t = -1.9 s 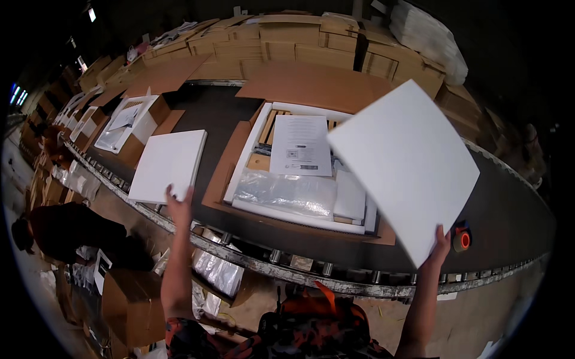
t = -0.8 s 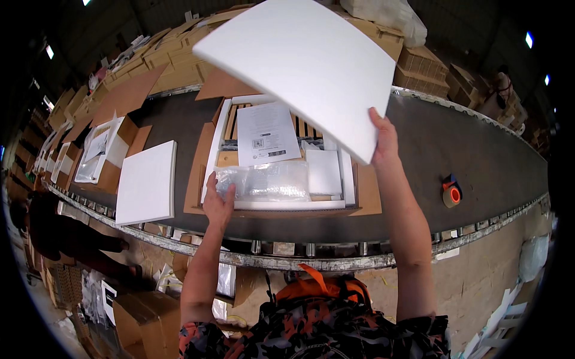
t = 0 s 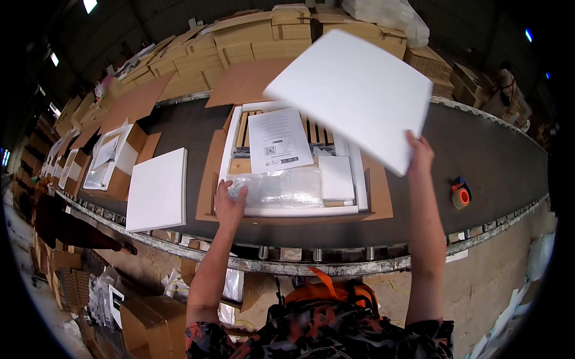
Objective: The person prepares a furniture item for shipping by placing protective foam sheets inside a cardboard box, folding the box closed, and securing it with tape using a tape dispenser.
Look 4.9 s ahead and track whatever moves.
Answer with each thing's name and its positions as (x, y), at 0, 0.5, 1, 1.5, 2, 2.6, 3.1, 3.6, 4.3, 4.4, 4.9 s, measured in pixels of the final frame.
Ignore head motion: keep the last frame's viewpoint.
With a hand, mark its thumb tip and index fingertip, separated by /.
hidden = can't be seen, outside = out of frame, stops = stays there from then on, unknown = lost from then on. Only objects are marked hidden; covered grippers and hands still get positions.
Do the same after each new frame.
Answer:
white foam sheet: (358, 94) (471, 177) (472, 185) (471, 187) (466, 191) (466, 200) (463, 194) (456, 183) (443, 165) (411, 147) (307, 156)
printed instruction sheet: (279, 140) (280, 138) (290, 134) (204, 114) (197, 117) (216, 110) (283, 112) (289, 114) (300, 140) (300, 140) hidden
left hand: (245, 190)/(226, 181) (289, 161)/(266, 151) (269, 154)/(259, 147) (212, 160)/(211, 152) (205, 160)/(214, 155) (226, 153)/(242, 146) (266, 145)/(266, 145) (265, 140)/(261, 138) (261, 153)/(248, 148) (255, 155)/(240, 145) (278, 196)/(256, 172)
right hand: (405, 133)/(407, 132) (465, 216)/(459, 215) (470, 233)/(464, 230) (478, 241)/(472, 236) (475, 242)/(470, 238) (473, 249)/(468, 244) (472, 252)/(463, 246) unknown

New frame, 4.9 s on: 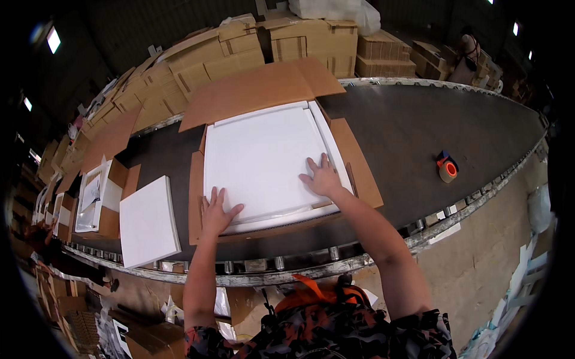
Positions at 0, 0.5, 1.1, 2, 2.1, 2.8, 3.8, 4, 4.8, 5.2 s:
white foam sheet: (265, 164) (270, 165) (279, 162) (284, 164) (283, 162) (290, 153) (298, 152) (292, 160) (299, 155) (310, 182)
sweeek cardboard box: (271, 168) (271, 168) (271, 168) (271, 168) (281, 175) (300, 169) (289, 169) (285, 179) (293, 158) (294, 160)
left hand: (242, 208)/(219, 188) (246, 209)/(224, 190) (285, 241)/(281, 207) (301, 236)/(306, 208) (305, 240)/(311, 208) (288, 239)/(271, 202) (310, 233)/(298, 201) (307, 236)/(295, 206) (317, 229)/(308, 196) (319, 229)/(309, 193)
right hand: (303, 176)/(311, 158) (307, 183)/(318, 165) (423, 183)/(435, 172) (378, 224)/(384, 196) (337, 231)/(337, 198) (338, 217)/(339, 180) (344, 202)/(342, 186) (354, 129)/(356, 119) (362, 111)/(369, 106) (390, 194)/(390, 169)

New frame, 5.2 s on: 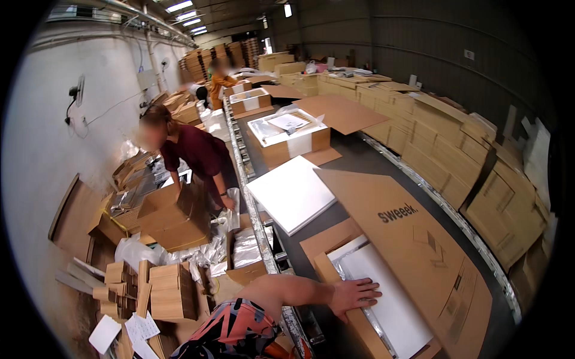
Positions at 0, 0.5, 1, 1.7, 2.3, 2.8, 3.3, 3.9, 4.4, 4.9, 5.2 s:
white foam sheet: (386, 296) (397, 298) (395, 304) hidden hidden hidden hidden hidden hidden hidden hidden
sweeek cardboard box: (404, 274) (409, 277) (412, 286) (411, 281) (409, 285) (420, 296) (419, 297) (439, 311) (438, 312) (440, 332) (438, 337)
left hand: (343, 322)/(375, 300) (349, 327)/(381, 305) (393, 328)/(428, 296) (365, 333)/(378, 325) (361, 336)/(373, 330) (357, 333)/(367, 326) (359, 326)/(374, 317) (374, 335)/(383, 322) (383, 328)/(399, 310) (386, 340)/(403, 324) (385, 348)/(406, 332)
right hand: outside outside/(387, 351) outside/(392, 352) outside outside/(404, 355) outside/(397, 356) (380, 353)/(393, 349) (400, 339)/(412, 339) outside (184, 339)/(181, 337) (192, 356)/(189, 353)

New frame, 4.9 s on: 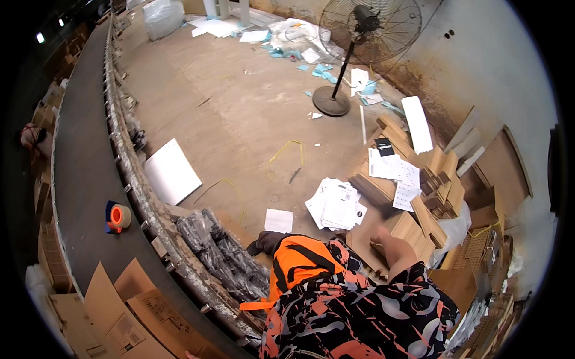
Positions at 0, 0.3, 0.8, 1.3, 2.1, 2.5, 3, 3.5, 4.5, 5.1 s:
sweeek cardboard box: (139, 328) (139, 326) (140, 337) (149, 346) (153, 354) outside outside (155, 358) (132, 324) (129, 330)
left hand: (186, 349)/outside (183, 348)/outside (185, 349)/outside (187, 339)/(182, 347) (183, 331)/(172, 341) (186, 329)/(168, 343) (205, 339)/(189, 354) (201, 336)/(182, 350) (193, 332)/(182, 348) (189, 333)/(178, 346)
right hand: (371, 237)/(375, 234) (355, 225)/(360, 222) (291, 199)/(291, 191) (326, 197)/(326, 192) (305, 197)/(304, 195) (292, 194)/(290, 193) (281, 181)/(279, 183) (273, 183)/(274, 185) (318, 199)/(323, 196) (286, 203)/(286, 196)

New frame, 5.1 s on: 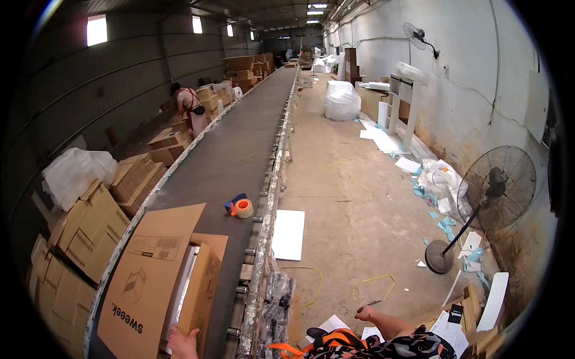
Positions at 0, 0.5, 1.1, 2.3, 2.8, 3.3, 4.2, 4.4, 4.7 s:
sweeek cardboard box: (155, 283) (155, 281) (153, 283) (160, 278) (160, 275) (182, 280) (185, 280) stops
left hand: (197, 332)/(173, 328) (202, 328)/(179, 328) (208, 321)/(188, 322) (206, 340)/(185, 341) (198, 336)/(191, 337) (236, 339)/(229, 340) (251, 327)/(230, 334) (251, 322)/(229, 329) (253, 319)/(232, 326)
right hand: (355, 318)/(358, 313) (343, 312)/(346, 306) (220, 300)/(201, 283) (210, 283)/(201, 278) (211, 274)/(209, 273) (246, 272)/(241, 271) (260, 288)/(251, 281) (261, 285)/(255, 278) (263, 281)/(258, 272)

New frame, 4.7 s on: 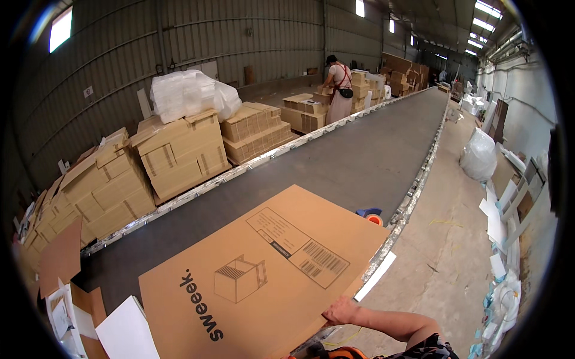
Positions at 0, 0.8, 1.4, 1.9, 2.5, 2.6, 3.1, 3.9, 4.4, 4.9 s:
sweeek cardboard box: (256, 274) (258, 270) (262, 269) (267, 273) (283, 264) (279, 267) (289, 266) (292, 265) (285, 265) (297, 259)
left hand: (286, 354)/(262, 346) (293, 352)/(270, 344) (291, 349)/(274, 337) (298, 354)/(274, 342) (290, 345)/(277, 333) (284, 346)/(272, 333) (284, 347)/(274, 338) (304, 342)/(289, 334) (307, 339)/(294, 330) (313, 334)/(295, 331)
right hand: (325, 325)/(328, 313) (328, 320)/(323, 296) (324, 313)/(320, 300) (328, 310)/(329, 304) (317, 313)/(310, 303) (318, 314)/(309, 305) (348, 301)/(341, 287) (356, 288)/(356, 277) (351, 295)/(357, 303) (345, 290)/(351, 304)

